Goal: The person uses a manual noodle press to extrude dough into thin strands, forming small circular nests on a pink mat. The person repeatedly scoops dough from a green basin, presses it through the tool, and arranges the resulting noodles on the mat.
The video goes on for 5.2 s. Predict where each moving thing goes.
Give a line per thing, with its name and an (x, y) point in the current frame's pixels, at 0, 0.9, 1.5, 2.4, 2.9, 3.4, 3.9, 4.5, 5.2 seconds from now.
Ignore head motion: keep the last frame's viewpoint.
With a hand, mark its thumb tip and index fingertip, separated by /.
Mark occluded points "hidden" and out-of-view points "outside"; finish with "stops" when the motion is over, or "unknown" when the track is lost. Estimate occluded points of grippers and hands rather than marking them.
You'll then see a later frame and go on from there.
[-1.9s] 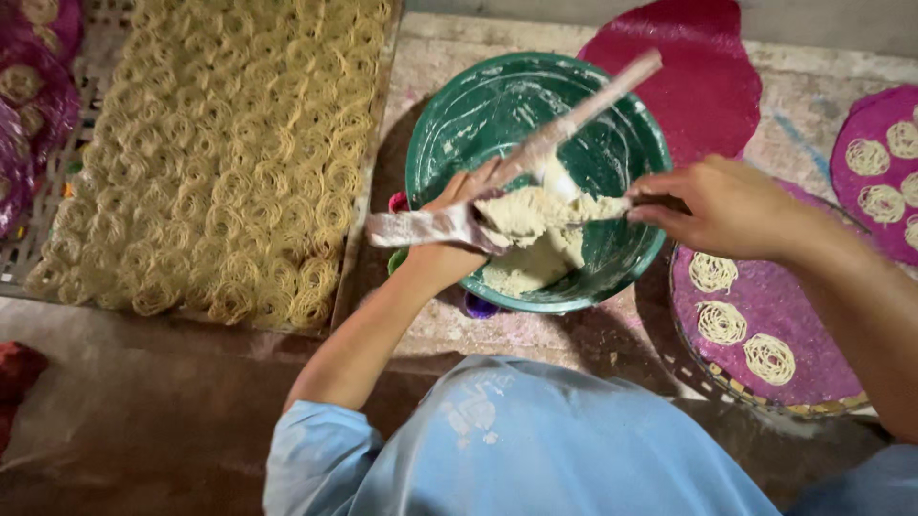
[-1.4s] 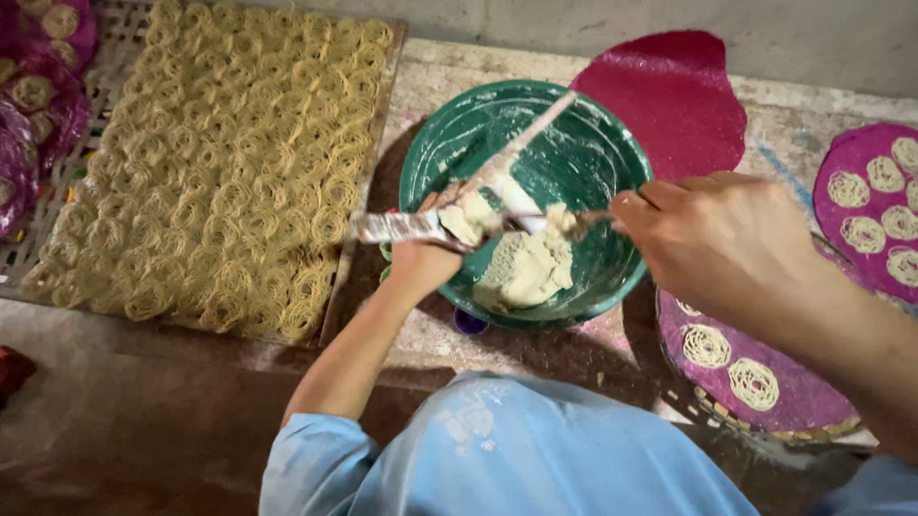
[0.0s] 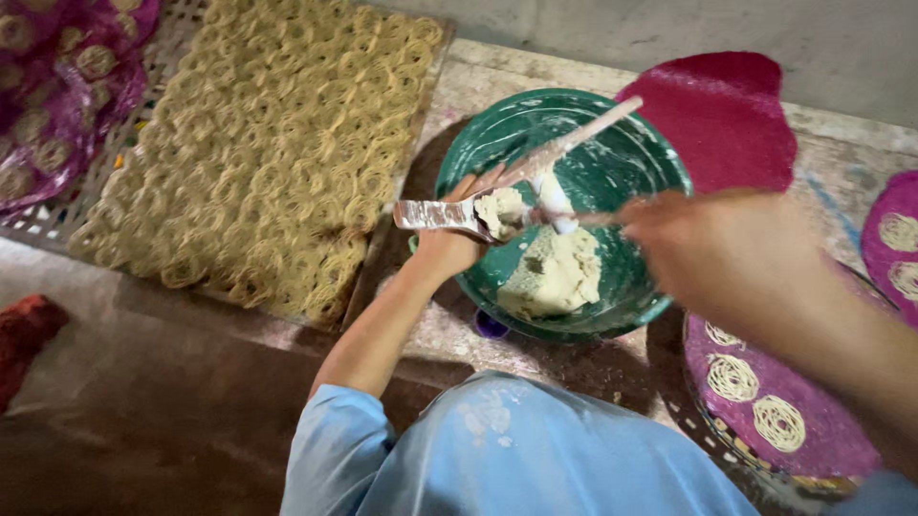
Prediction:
wooden noodle press: (480, 212) (482, 183) (461, 143) (734, 423) (902, 449) (911, 444) (897, 437) (818, 431) outside
thin dough spatula: (577, 218) (528, 230) (541, 261) (555, 285) stops
round woven tray with pink mat: (789, 387) (789, 387) (789, 387) (789, 387) (772, 345) (764, 358) (758, 348) (842, 363) (752, 334)
left hand: (515, 232)/(522, 188) (508, 186)/(503, 141) (482, 162)/(477, 149) (701, 456)/(723, 415) (746, 260)/(739, 225) (653, 375)/(647, 345) (661, 408)/(659, 378) (751, 295)/(755, 273) (655, 278)/(650, 270)
right hand: (652, 227)/(650, 220) (553, 270)/(544, 228) (577, 291)/(565, 265) (807, 500)/(857, 461) outside/(860, 459) outside/(845, 446) outside/(850, 461) outside/(800, 470) outside/(905, 453)

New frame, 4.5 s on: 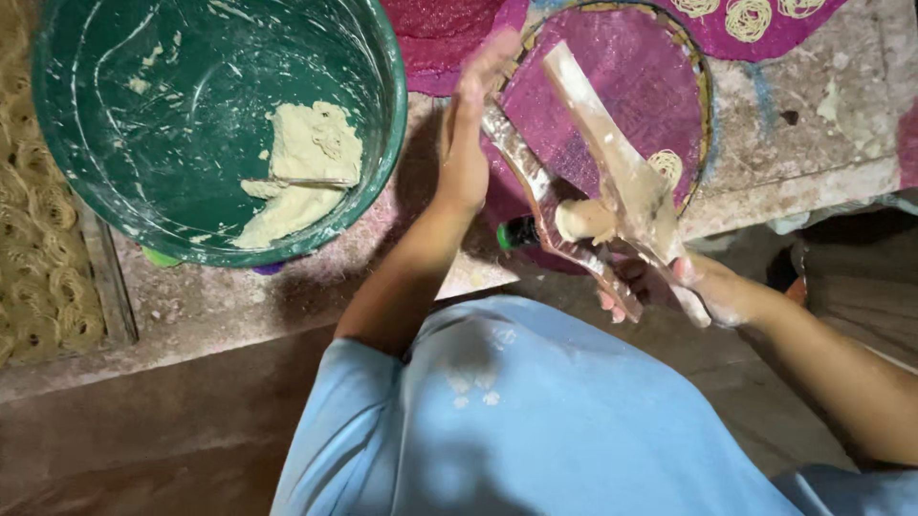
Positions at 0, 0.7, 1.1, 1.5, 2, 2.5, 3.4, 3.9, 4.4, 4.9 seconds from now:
wooden noodle press: (600, 212) (729, 166) (709, 144) (600, 186) (576, 137) (563, 124) (574, 93) (652, 121) (647, 91) (655, 75)
round woven tray with pink mat: (602, 129) (567, 128) (554, 114) (568, 114) stops
left hand: (484, 96)/(500, 64) (453, 113)/(450, 105) (442, 117)/(422, 102) (415, 86)/(501, 39) (437, 85)/(451, 43) (424, 49)/(446, 41) (495, 145)/(484, 129) (510, 10)/outside outside/(545, 13) outside
right hand: (691, 256)/(607, 252) (809, 257)/(688, 192) (788, 227)/(661, 189) (695, 221)/(607, 238) (650, 162)/(628, 216) (632, 157)/(626, 210) (631, 131)/(623, 161) (721, 141)/(678, 199) (703, 123)/(698, 179) (708, 105)/(713, 160)

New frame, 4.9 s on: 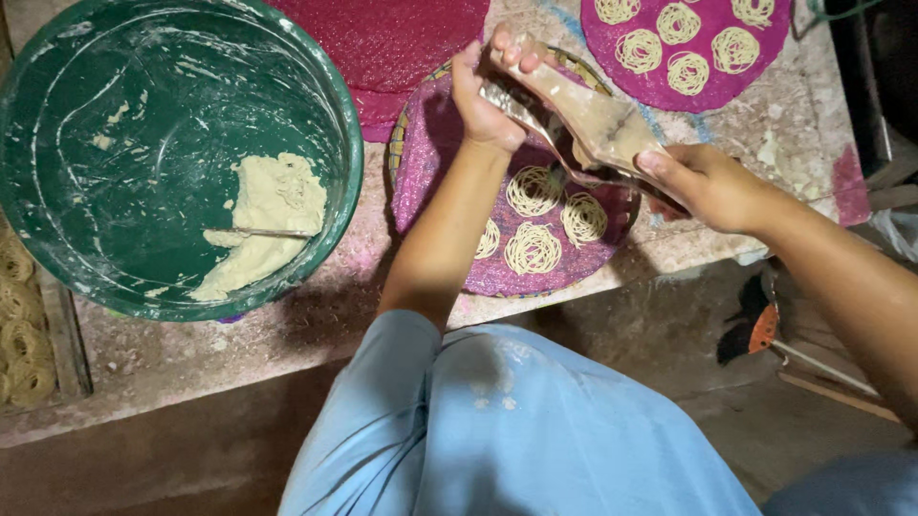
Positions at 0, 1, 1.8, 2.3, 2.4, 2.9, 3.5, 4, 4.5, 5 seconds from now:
wooden noodle press: (595, 132) (641, 114) (485, 175) (477, 177) (490, 177) (496, 148) (523, 140) (526, 118) (528, 101) (543, 63)
left hand: (471, 36)/(496, 47) (396, 156)/(393, 109) (338, 109)/(375, 128) (340, 113)/(375, 133) (355, 119)/(389, 137) (427, 143)/(460, 154) (373, 60)/(419, 80) (386, 45)/(425, 74) (392, 29)/(426, 49) (470, 95)/(473, 104)
right hand: (646, 158)/(657, 206) (684, 154)/(639, 176) (535, 195)/(552, 223) (526, 193)/(546, 228) (539, 191)/(566, 229) (543, 171)/(560, 200) (578, 149)/(590, 201) (571, 123)/(594, 157) (577, 111)/(595, 128) (584, 101)/(586, 122)

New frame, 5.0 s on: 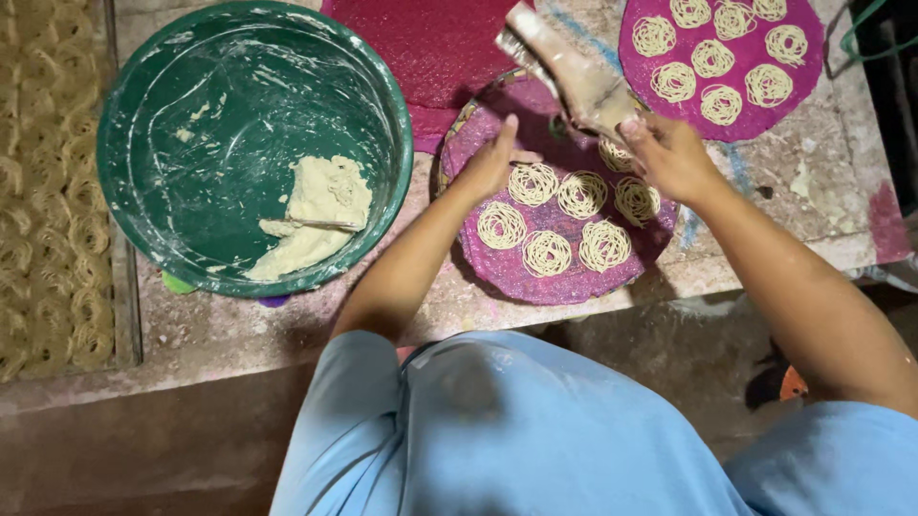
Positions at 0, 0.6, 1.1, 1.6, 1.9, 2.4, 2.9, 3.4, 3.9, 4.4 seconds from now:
wooden noodle press: (585, 89) (379, 330) (150, 250) (213, 200) (212, 217) (205, 218) (243, 216) (227, 199) (193, 184) (183, 171)
thin dough spatula: (313, 225) (313, 225) (313, 225) (337, 214) (344, 226) (357, 246) (293, 209) (220, 204) (210, 176) (196, 147)
left hand: (514, 116)/(514, 126) (412, 324)/(414, 292) (145, 301)/(177, 297) (243, 226)/(242, 218) (247, 210)/(210, 191) (240, 202)/(177, 176) (278, 206)/(244, 147) (264, 205)/(238, 157) (222, 196)/(195, 149) (229, 168)/(187, 120)
right hand: (623, 125)/(622, 146) (479, 324)/(469, 237) (365, 246)/(372, 200) (359, 214)/(376, 208) (389, 187)/(398, 189) (394, 263)/(367, 247) (326, 213)/(329, 198) (302, 198)/(279, 184) (296, 149)/(303, 141) (278, 162)/(261, 149)

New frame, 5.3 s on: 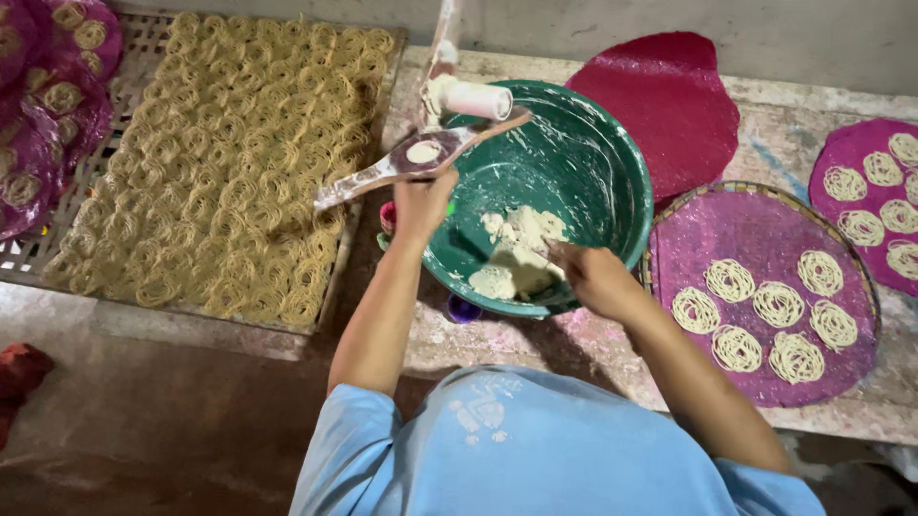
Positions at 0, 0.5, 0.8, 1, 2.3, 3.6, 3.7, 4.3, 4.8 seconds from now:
wooden noodle press: (427, 146) (625, 299) (665, 376) (737, 375) (776, 368) (777, 310) (764, 305) (784, 286) (750, 259)
thin dough spatula: (528, 249) (535, 260) stops
left hand: (454, 170)/(450, 172) (608, 337)/(616, 292) (670, 388)/(669, 356) (720, 401)/(729, 369) (666, 244)/(733, 241) (689, 216)/(716, 215) (686, 211)/(721, 216) (646, 307)/(657, 278) (664, 173)/(688, 178)
right hand: (561, 268)/(546, 243) (792, 304)/(831, 236) (735, 430)/(752, 399) (783, 440)/(817, 352) (874, 435)/(762, 443) (819, 360)/(796, 387) (815, 356)/(788, 377) (839, 344)/(785, 361) (798, 295)/(778, 324)

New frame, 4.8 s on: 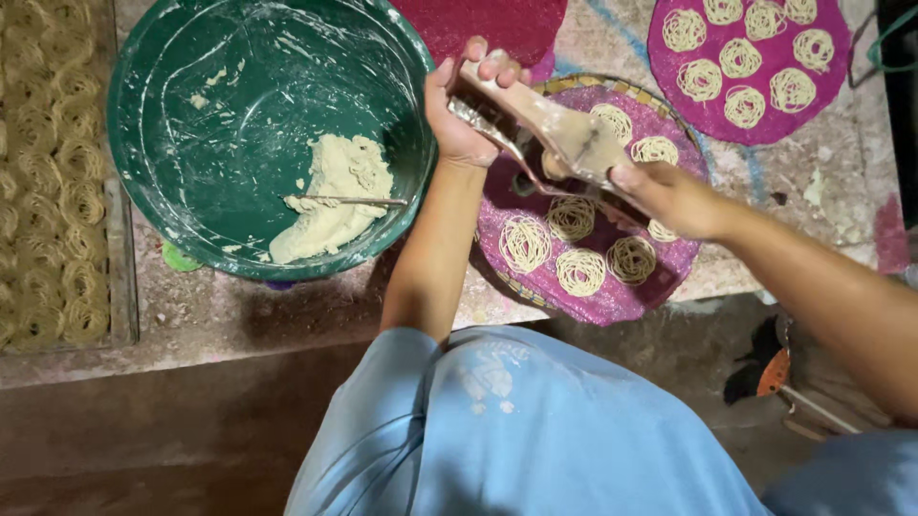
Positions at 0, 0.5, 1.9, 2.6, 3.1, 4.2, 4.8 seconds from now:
wooden noodle press: (567, 143) (557, 131) (628, 138) (607, 109) (624, 98) (549, 96) (563, 71)
left hand: (446, 58)/(473, 59) (444, 56)/(463, 58) (505, 20)/(553, 32) (502, 3)/(524, 35) (533, 16)/(570, 36) (462, 9)/(471, 40) outside/(479, 19)
right hand: (621, 173)/(618, 203) (603, 162)/(614, 199) (679, 156)/(659, 210) (653, 139)/(656, 183) (673, 131)/(682, 173) (595, 109)/(599, 130) (609, 82)/(619, 90)

